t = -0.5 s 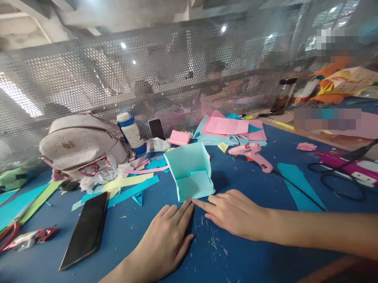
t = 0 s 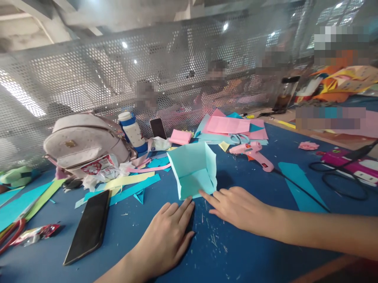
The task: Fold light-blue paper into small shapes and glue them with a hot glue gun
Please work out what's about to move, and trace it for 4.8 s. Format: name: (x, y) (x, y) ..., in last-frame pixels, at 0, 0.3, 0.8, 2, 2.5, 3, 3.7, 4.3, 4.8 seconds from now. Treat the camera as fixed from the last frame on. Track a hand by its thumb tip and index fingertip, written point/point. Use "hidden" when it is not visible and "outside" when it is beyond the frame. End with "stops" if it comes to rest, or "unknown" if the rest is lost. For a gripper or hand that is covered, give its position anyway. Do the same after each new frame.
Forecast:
light-blue folded paper sheet: (193, 171) (192, 171) (193, 172) (193, 169) (194, 170) (194, 171) (192, 163) stops
left hand: (190, 231)/(195, 204) (194, 231)/(200, 201) (194, 233)/(199, 202) (203, 226)/(206, 201) (206, 221)/(205, 197) (204, 219)/(203, 195) stops
right hand: (210, 210)/(199, 191) (211, 211)/(199, 192) (217, 210)/(205, 192) (205, 207)/(190, 194) (209, 207)/(196, 192) (212, 204)/(199, 192) (190, 178)/(190, 182) (194, 176)/(186, 175) (194, 173)/(190, 174)

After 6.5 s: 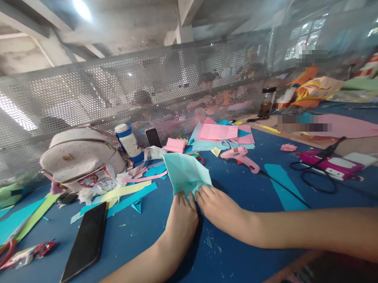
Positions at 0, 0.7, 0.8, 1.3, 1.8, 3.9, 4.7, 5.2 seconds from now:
light-blue folded paper sheet: (186, 175) (187, 173) (187, 171) (185, 168) (186, 169) (186, 179) (176, 178) (181, 187)
left hand: (188, 207)/(192, 192) (182, 186)/(164, 164) (181, 188)/(172, 168) (177, 201)/(180, 174) (175, 198)/(180, 178) (177, 231)/(192, 220) (168, 210)/(182, 201) (172, 212)/(181, 204)
right hand: (205, 201)/(198, 196) (201, 194)/(195, 195) (198, 186)/(191, 187) (190, 181)/(185, 182) (193, 180)/(187, 181) (203, 215)/(197, 214) (197, 190)/(204, 199) (193, 223)/(192, 247)

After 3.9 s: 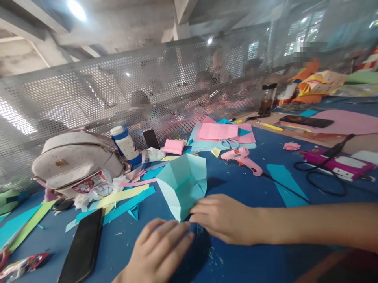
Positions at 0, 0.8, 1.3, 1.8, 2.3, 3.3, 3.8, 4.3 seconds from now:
light-blue folded paper sheet: (183, 185) (173, 184) (178, 194) (197, 234) (201, 251) (175, 215) (174, 214) (171, 210)
left hand: (173, 245)/(190, 233) (165, 219)/(179, 208) (168, 223)/(178, 213) (155, 216)/(163, 208) (165, 211)/(170, 218) (161, 185)/(164, 190) (160, 185)/(164, 190) (162, 183)/(165, 186)
right hand: (202, 224)/(195, 223) (196, 196)/(203, 206) (191, 235)/(190, 263) (204, 199)/(209, 205) (185, 206)/(183, 203) (168, 177)/(169, 175) (170, 179)/(168, 177) (167, 177)/(165, 173)

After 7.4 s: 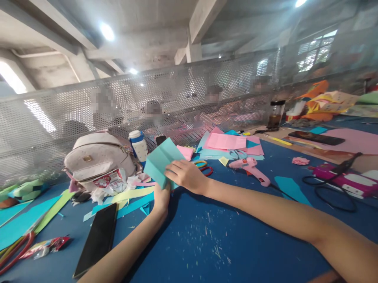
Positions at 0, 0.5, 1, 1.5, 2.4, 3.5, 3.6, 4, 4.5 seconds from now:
light-blue folded paper sheet: (164, 163) (180, 161) (182, 160) (182, 160) (185, 159) (183, 161) (183, 161) (182, 162) (186, 162)
left hand: (172, 178)/(172, 176) (179, 188)/(179, 185) (184, 188)/(184, 177) (181, 189)/(182, 178) (179, 179)/(175, 170) (176, 183)/(176, 183) (176, 183)/(176, 183) (176, 182)/(175, 181) (177, 183)/(176, 179)
right hand: (172, 175)/(168, 176) (177, 173)/(178, 176) (177, 174)/(178, 175) (177, 175)/(177, 176) (173, 175)/(173, 175) (171, 179)/(174, 180) (171, 180)/(173, 180) stops

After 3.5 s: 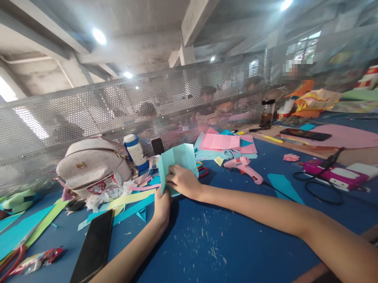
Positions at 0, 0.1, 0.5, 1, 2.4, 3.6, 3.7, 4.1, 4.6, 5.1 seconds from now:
light-blue folded paper sheet: (178, 164) (177, 163) (177, 164) (180, 164) (171, 163) (179, 182) stops
left hand: (172, 186)/(172, 185) (172, 186)/(172, 186) (171, 185)/(171, 184) (172, 186)/(171, 182) (167, 177)/(169, 175) (172, 209)/(172, 214) (172, 210)/(173, 214) (170, 208)/(171, 215) (174, 209)/(174, 217) (173, 214)/(179, 223)
right hand: (167, 182)/(169, 183) (167, 183)/(169, 183) (167, 185)/(168, 183) (165, 183)/(166, 182) (170, 184)/(168, 185) (183, 206)/(180, 208) (184, 206)/(183, 209) (182, 210)/(180, 209) (187, 207)/(186, 210) (188, 213)/(188, 217)

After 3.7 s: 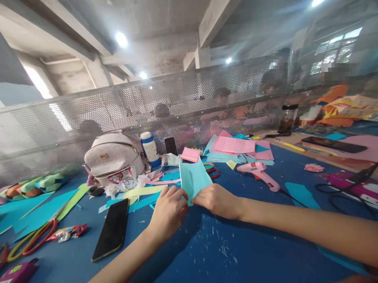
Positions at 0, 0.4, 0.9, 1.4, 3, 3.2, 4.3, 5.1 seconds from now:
light-blue folded paper sheet: (194, 180) (194, 181) (195, 182) (192, 182) (194, 188) (194, 189) (193, 190) (191, 197)
left hand: (185, 205)/(186, 209) (184, 203)/(184, 210) (188, 205)/(187, 211) (187, 209)/(191, 218) (190, 227)/(193, 219) (190, 228)/(193, 218) (189, 225)/(191, 219) (190, 226)/(193, 215)
right hand: (197, 203)/(195, 206) (196, 206)/(193, 206) (200, 204)/(198, 208) (200, 210)/(200, 214) (200, 224)/(191, 215) (200, 224)/(191, 216) (202, 220)/(193, 217) (206, 226)/(195, 215)

